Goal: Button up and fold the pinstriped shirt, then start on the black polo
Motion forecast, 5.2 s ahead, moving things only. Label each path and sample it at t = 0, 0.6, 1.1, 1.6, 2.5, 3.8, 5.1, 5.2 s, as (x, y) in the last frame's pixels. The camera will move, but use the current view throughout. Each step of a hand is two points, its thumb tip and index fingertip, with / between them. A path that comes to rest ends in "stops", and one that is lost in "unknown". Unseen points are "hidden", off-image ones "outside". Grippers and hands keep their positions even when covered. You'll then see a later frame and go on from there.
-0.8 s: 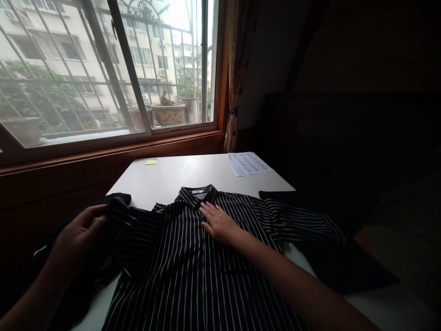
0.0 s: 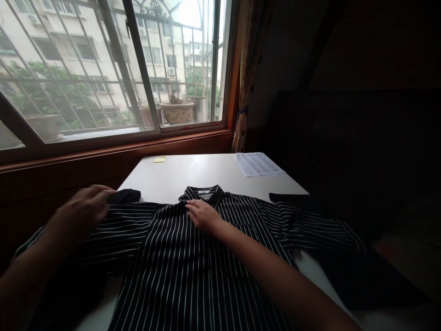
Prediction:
left hand: (123, 207)/(132, 199) (165, 202)/(163, 201) (160, 200)/(161, 198) (178, 216)/(176, 203) (222, 186)/(219, 183) (203, 216)/(207, 202) (182, 202)/(181, 192) (181, 203)/(180, 193)
right hand: (188, 214)/(184, 206) (190, 201)/(188, 196) (179, 212)/(178, 201) (196, 204)/(192, 196) (228, 212)/(226, 202) (242, 210)/(242, 200) unknown

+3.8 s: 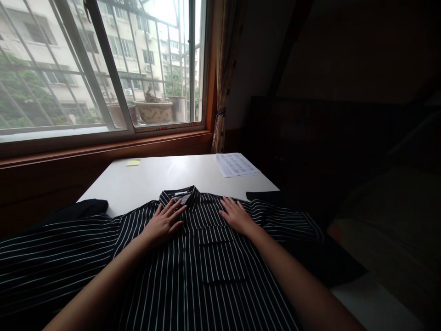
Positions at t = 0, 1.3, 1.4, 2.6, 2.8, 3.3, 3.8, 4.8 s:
black pinstriped shirt: (185, 259) (183, 266) (183, 266) (183, 263) (182, 263) (182, 266) (180, 270) (183, 261)
left hand: (181, 222)/(185, 207) (158, 209)/(157, 197) (157, 209)/(156, 198) (152, 214)/(152, 202) (151, 214)/(151, 202) (148, 215)/(149, 202) (157, 216)/(159, 210) (198, 188)/(195, 185)

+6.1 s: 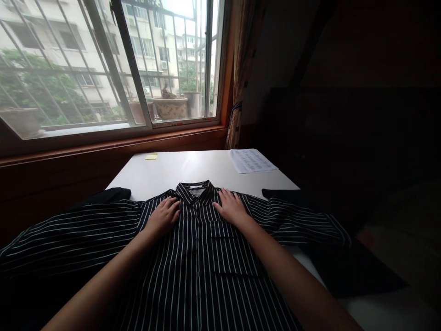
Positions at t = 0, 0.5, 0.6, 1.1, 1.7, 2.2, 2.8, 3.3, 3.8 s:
left hand: (179, 210)/(181, 202) (176, 202)/(174, 191) (175, 202)/(173, 192) (190, 214)/(196, 203) (191, 209)/(197, 199) (188, 210)/(195, 207) (189, 207)/(193, 200) (203, 221)/(209, 212) (207, 226)/(211, 211)
right hand: (214, 203)/(219, 193) (216, 200)/(220, 190) (218, 200)/(222, 190) (194, 232)/(195, 214) (181, 269)/(182, 238) (184, 272)/(183, 240) (180, 292)/(178, 254) (198, 280)/(197, 246) (229, 291)/(220, 258)

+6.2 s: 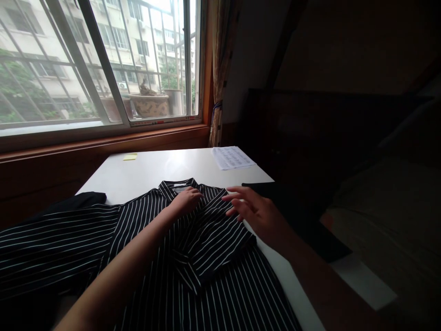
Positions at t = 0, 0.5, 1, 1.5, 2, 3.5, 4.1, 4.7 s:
left hand: (200, 199)/(205, 198) (192, 247)/(199, 217) (183, 237)/(190, 218) (179, 238)/(191, 222) (220, 243)/(222, 221) (202, 251)/(208, 229) (210, 274)/(221, 247) (189, 239)/(195, 218)
right hand: (234, 204)/(226, 191) (248, 240)/(241, 227) (257, 241)/(246, 242) (256, 241)/(245, 242) (222, 216)/(218, 203) (225, 224)/(226, 207) (212, 202)/(215, 190) (215, 193)/(215, 183)

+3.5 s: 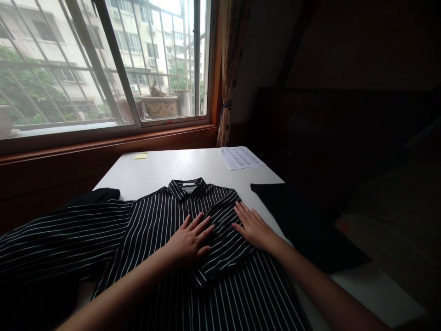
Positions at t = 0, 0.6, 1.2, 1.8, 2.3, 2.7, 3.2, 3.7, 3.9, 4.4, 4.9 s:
left hand: (211, 250)/(216, 228) (219, 272)/(230, 246) (198, 237)/(203, 216) (171, 201)/(169, 191) (172, 200)/(174, 191) (173, 195)/(172, 186) (174, 194)/(171, 185) (185, 207)/(181, 195) (182, 203)/(178, 192) unknown
right hand: (233, 224)/(235, 207) (221, 201)/(222, 190) (224, 192)/(223, 182) (205, 197)/(206, 187) (204, 195)/(206, 186) (204, 192)/(206, 182) (204, 192)/(206, 182) (204, 191)/(206, 182) (200, 195)/(204, 185) (196, 216)/(197, 202) (194, 242)/(193, 219)

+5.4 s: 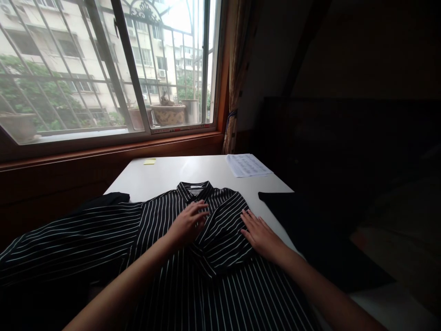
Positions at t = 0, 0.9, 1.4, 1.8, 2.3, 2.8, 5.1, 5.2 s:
right hand: (242, 230)/(240, 215) (221, 225)/(220, 210) (235, 207)/(236, 196) (221, 201)/(223, 191) (216, 200)/(219, 190) unknown

